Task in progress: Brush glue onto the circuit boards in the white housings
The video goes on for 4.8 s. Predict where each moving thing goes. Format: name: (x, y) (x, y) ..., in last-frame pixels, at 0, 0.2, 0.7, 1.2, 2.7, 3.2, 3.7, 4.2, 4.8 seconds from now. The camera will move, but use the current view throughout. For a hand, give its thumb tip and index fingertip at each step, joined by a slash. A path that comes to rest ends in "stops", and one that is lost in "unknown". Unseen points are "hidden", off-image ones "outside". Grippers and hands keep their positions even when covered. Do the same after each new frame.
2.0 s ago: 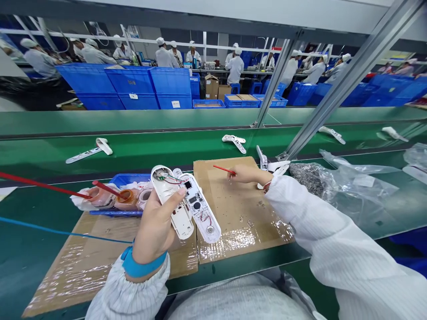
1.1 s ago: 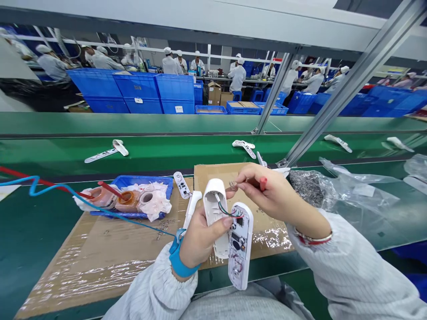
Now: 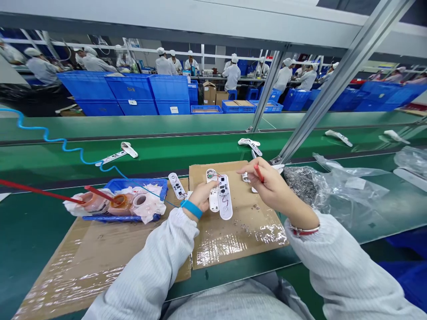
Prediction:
red-handled glue brush: (259, 173) (270, 177) (277, 180) (250, 232) hidden hidden (361, 200) (258, 128) (277, 143)
white housing with circuit board: (220, 193) (222, 190) (208, 184) (216, 188) (209, 145) stops
white housing with circuit board: (119, 154) (119, 154) (119, 154) (119, 154) (119, 154) (156, 133) (179, 120) (242, 131) (248, 159)
left hand: (223, 181)/(222, 179) (222, 178)/(222, 175) (206, 172)/(205, 170) (218, 177)/(216, 171) (208, 131)/(207, 131) unknown
right hand: (251, 174)/(237, 172) (254, 175)/(250, 173) (247, 188)/(246, 188) (236, 210)/(229, 216) unknown

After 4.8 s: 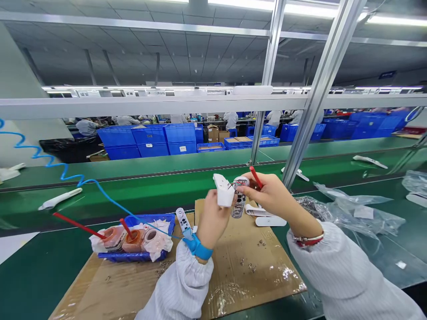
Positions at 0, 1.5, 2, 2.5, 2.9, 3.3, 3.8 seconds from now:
red-handled glue brush: (258, 180) hidden (294, 207) (300, 229) (291, 246) (298, 249) hidden
white housing with circuit board: (232, 193) (221, 204) (221, 207) (217, 206) (216, 208) (218, 210) (196, 206)
left hand: (235, 196)/(229, 186) (225, 214)/(230, 197) (225, 218)/(230, 200) (225, 206)/(220, 199) (222, 197)/(220, 197) (226, 200)/(224, 199) (200, 192)/(200, 192)

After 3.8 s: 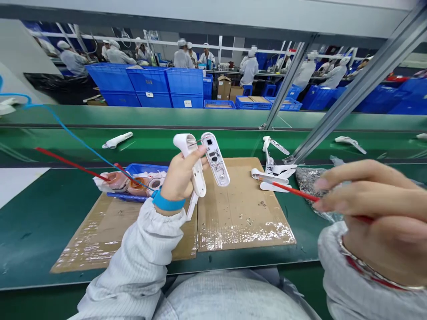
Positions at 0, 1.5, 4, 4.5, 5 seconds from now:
red-handled glue brush: hidden (219, 214) hidden hidden (425, 213)
white housing with circuit board: (204, 160) (180, 156) (265, 131) stops
white housing with circuit board: (117, 140) (117, 140) (207, 94) (279, 146) (268, 154)
left hand: (208, 145)/(208, 147) (172, 135)/(181, 135) (211, 99)/(206, 95) (270, 134)/(249, 120) (253, 163)/(256, 167)

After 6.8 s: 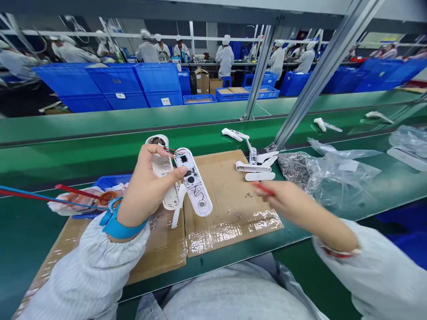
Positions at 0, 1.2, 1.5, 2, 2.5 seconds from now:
red-handled glue brush: (268, 191) (252, 190) (254, 187) (245, 153) (263, 208)
white housing with circuit board: (181, 177) (195, 192) (219, 202) (208, 187) (231, 168)
left hand: (186, 166)/(167, 156) (200, 182)/(187, 173) (223, 193)/(210, 182) (209, 173)/(191, 167) (226, 153)/(209, 151)
right hand: (260, 194)/(264, 202) (243, 198)/(235, 198) (244, 191)/(241, 195) (237, 157)/(236, 167) (239, 193)/(230, 180)

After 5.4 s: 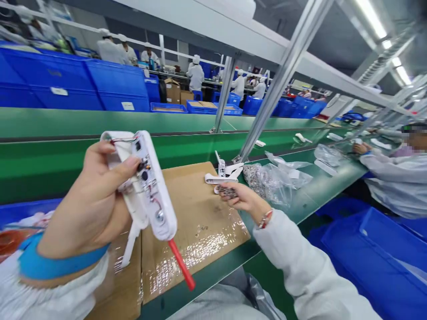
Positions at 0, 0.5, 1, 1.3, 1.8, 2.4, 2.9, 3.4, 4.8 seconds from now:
red-handled glue brush: (170, 242) (164, 212) (163, 199) (164, 195) (161, 186) (173, 182) (167, 179) (183, 170) (269, 170)
white housing with circuit board: (141, 182) (99, 174) (94, 178) (101, 178) (139, 177) (168, 175) (166, 174) (174, 159) (191, 148)
white housing with circuit board: (131, 242) (131, 242) (131, 242) (131, 242) (131, 242) (131, 242) (131, 242) (131, 242) (142, 214)
handful of small metal springs: (226, 192) (188, 197) (186, 200) stops
left hand: (141, 157)/(119, 149) (129, 145)/(104, 140) (139, 143)/(113, 139) (146, 145)/(120, 144) (161, 157)/(144, 154) (184, 163)/(174, 157) (182, 164)/(173, 156) (182, 145)/(169, 140) (141, 207)/(132, 214)
right hand: (220, 185)/(220, 191) (182, 188)/(186, 187) unknown

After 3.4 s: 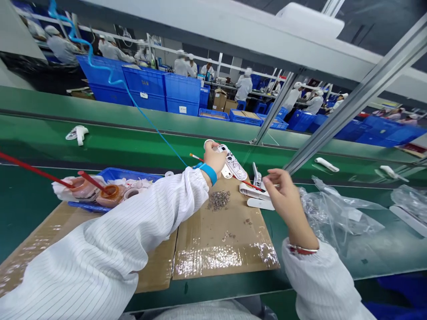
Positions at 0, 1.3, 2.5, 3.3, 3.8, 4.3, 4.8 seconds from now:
red-handled glue brush: (225, 172) (323, 196) (303, 176) (270, 200) (214, 182) stops
white housing with circuit board: (227, 161) (248, 155) stops
white housing with circuit board: (169, 174) (190, 199) hidden (191, 205) (162, 216) (157, 218) (153, 215)
left hand: (229, 150)/(219, 144) (186, 194)/(178, 197) unknown
right hand: (256, 181)/(258, 173) (359, 226)/(354, 219) (310, 195)/(299, 188) (240, 201)/(241, 203) (189, 191)/(191, 186) (187, 191)/(188, 186) (189, 188)/(190, 183)

